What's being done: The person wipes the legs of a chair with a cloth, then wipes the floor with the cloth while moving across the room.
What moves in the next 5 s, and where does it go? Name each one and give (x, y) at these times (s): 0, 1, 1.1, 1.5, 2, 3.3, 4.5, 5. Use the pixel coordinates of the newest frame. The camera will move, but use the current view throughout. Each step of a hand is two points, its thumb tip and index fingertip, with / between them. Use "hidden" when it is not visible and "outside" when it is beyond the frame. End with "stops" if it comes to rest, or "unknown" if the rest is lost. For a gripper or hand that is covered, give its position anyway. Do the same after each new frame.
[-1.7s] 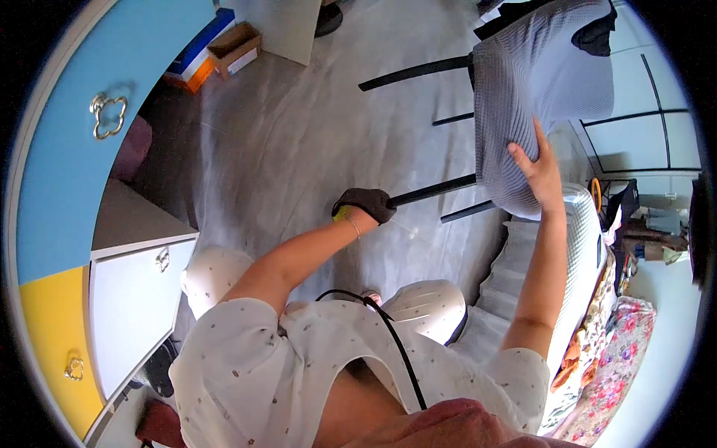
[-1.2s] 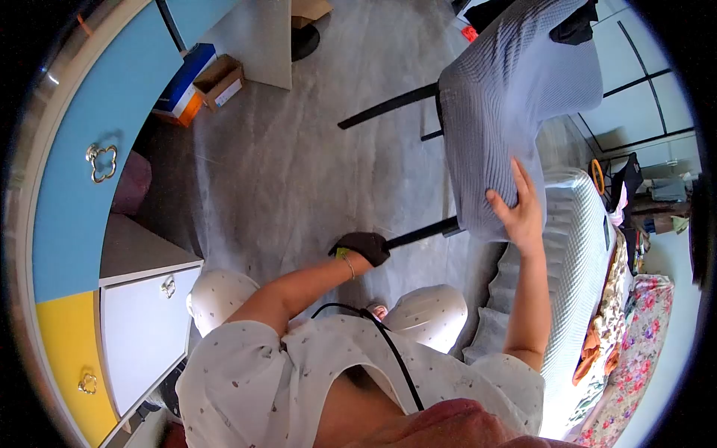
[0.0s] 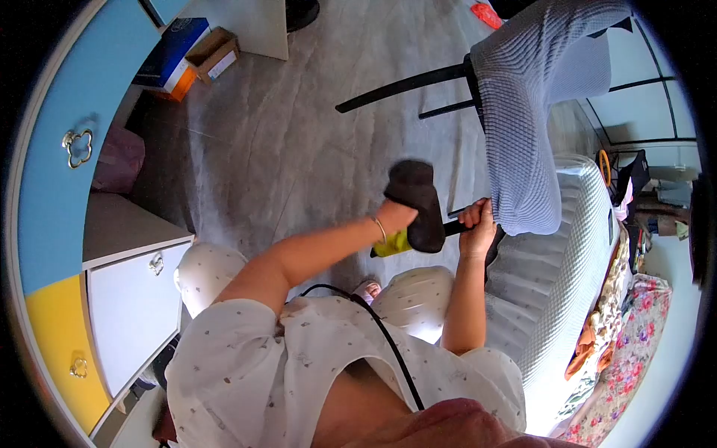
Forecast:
chair with gray-purple cover and black legs: (518, 118) (513, 121) (511, 122) (515, 127) (512, 129) (431, 51) (403, 94) (403, 94)
yellow and dark gray cleaning cloth: (412, 211) (428, 88) (430, 89) (410, 103) (347, 129) (208, 131) (217, 165) (281, 194)
left hand: (423, 203)/(429, 189) (449, 85)/(452, 74) (452, 85)/(453, 76) (410, 111)/(422, 101) (354, 125)/(349, 122) (243, 92)/(243, 66) (238, 140)/(237, 128) (231, 171)/(230, 169)
right hand: (490, 198)/(479, 202) (477, 207)/(475, 214) (476, 208)/(475, 213) (487, 208)/(486, 216) (488, 210)/(486, 218) (359, 106)/(361, 109) (271, 147)/(284, 140) (300, 168)/(296, 166)

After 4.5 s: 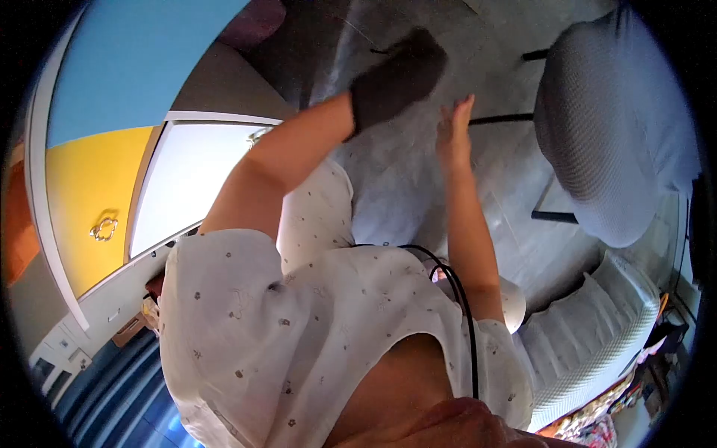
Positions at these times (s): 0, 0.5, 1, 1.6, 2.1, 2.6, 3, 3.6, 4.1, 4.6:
yellow and dark gray cleaning cloth: (398, 81) (422, 138) (420, 132) (407, 113) (388, 138) (384, 154) (396, 139) (339, 138) (349, 161) (384, 163)
left hand: (437, 71)/(441, 58) (418, 99)/(409, 93) (387, 68)/(383, 57) (366, 66)/(365, 56) (374, 61)/(372, 49) (387, 62)/(388, 51) (375, 63)/(376, 53) (369, 66)/(370, 54) (369, 63)/(371, 51) (367, 59)/(368, 50)
right hand: (462, 99)/(467, 97) (455, 127)/(450, 122) (397, 144)/(404, 141) (401, 126)/(401, 118) (410, 140)/(408, 137) (383, 171)/(384, 165) (410, 142)/(413, 134) (341, 150)/(346, 144) (344, 183)/(344, 177) (374, 187)/(377, 176)

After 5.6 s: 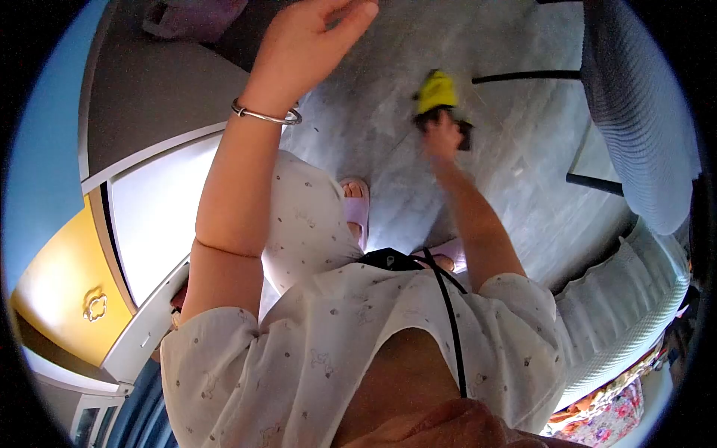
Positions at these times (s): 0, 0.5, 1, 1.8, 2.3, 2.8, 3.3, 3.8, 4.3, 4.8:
yellow and dark gray cleaning cloth: (439, 105) (416, 112) (403, 127) (482, 150) (461, 144) (452, 173) (466, 138) (438, 120) (485, 155) (373, 127)
left hand: (374, 7)/outside (364, 11)/outside (406, 18)/(405, 4) (432, 19)/(433, 6) (483, 37)/(484, 26) (530, 85)/(531, 73) (528, 93)/(528, 81) (516, 82)/(513, 70) (495, 66)/(494, 57) (499, 73)/(499, 59)
right hand: (427, 132)/(431, 122) (440, 121)/(433, 112) (411, 143)/(410, 133) (468, 163)/(477, 151) (481, 161)/(482, 146) (434, 188)/(441, 178) (489, 151)/(491, 134) (418, 151)/(426, 133) (488, 173)/(498, 157) (365, 156)/(369, 134)

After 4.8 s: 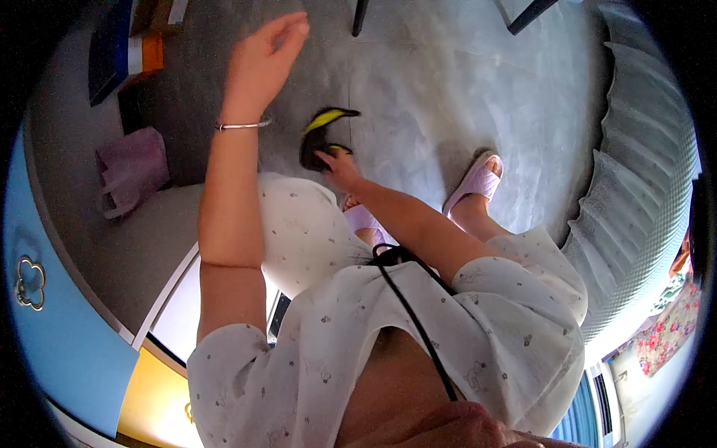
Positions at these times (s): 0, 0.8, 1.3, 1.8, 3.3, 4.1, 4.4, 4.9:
yellow and dark gray cleaning cloth: (320, 139) (415, 76) (405, 89) (385, 103) (633, 286) outside outside (367, 442)
left hand: (306, 26)/(302, 15) (317, 20)/(315, 11) (329, 21)/(327, 12) (323, 17)/(319, 6) outside/(533, 432) unknown
right hand: (333, 165)/(321, 147) (410, 111)/(440, 89) (426, 98)/(446, 80) (377, 125)/(386, 102) (654, 297)/(632, 281) outside outside outside/(367, 440)

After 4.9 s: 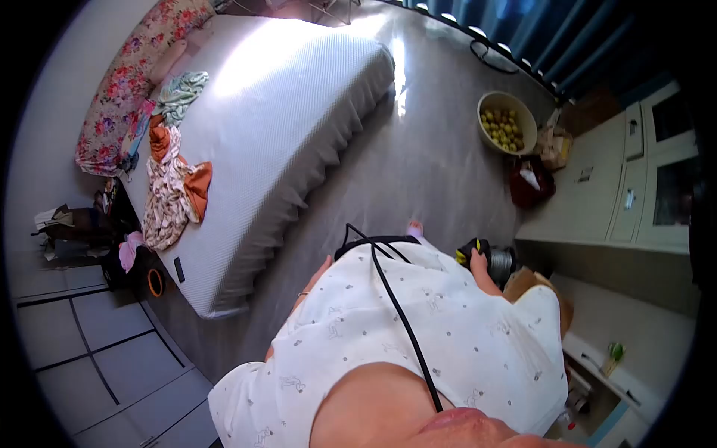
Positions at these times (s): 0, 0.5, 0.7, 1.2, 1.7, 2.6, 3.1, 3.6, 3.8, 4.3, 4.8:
yellow and dark gray cleaning cloth: (472, 253) (492, 216) (490, 206) (494, 156) (514, 121) (499, 73) (499, 75) (519, 50) (528, 48) (531, 55) (534, 63)
left hand: (327, 252)/(344, 253) (338, 187)/(346, 193) (329, 170)/(334, 178) (330, 82)/(333, 89) (371, 66)/(368, 73) (361, 23)/(358, 28) (386, 13)/(382, 18) (410, 13)/(404, 18) (433, 4)/(429, 9) (441, 11)/(438, 15) (450, 7)/(448, 11)
right hand: (472, 244)/(477, 246) (497, 205)/(495, 208) (490, 201)/(492, 208) (499, 144)/(498, 159) (516, 107)/(518, 120) (500, 61)/(507, 73) (501, 68)/(505, 77) (522, 43)/(525, 53) (533, 43)/(537, 52) (544, 59)/(548, 68) (541, 70)/(543, 79)

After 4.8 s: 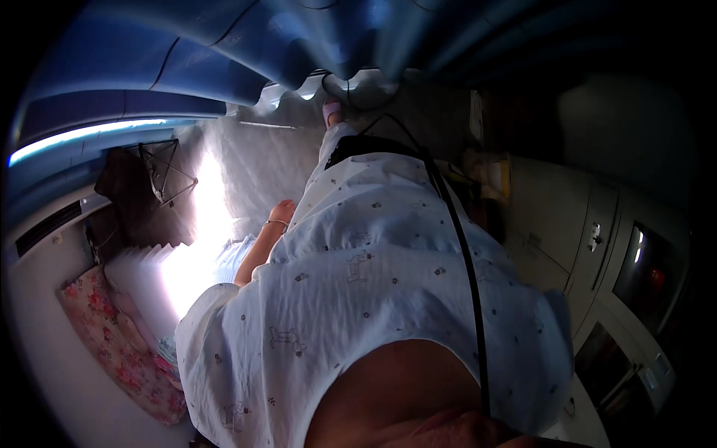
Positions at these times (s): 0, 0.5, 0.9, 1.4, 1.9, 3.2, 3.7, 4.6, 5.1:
yellow and dark gray cleaning cloth: (450, 187) (458, 204) (428, 138) (381, 60) (271, 127) (269, 190) (291, 188) (287, 177) (288, 176)
left hand: (292, 199)/(292, 196) (282, 198)/(281, 194) (286, 185)/(284, 181) (347, 279)/(351, 278) (283, 244)/(282, 243) (261, 204)/(264, 193) (281, 217)/(282, 207) (285, 205)/(288, 200) (291, 206)/(290, 219)
right hand: (465, 198)/(469, 197) (458, 202)/(463, 202) (454, 189)/(457, 189) (385, 72)/(384, 63) (272, 104)/(269, 108) (267, 157)/(281, 160) (307, 152)/(308, 153) (266, 154)/(269, 156) (285, 149)/(279, 144)

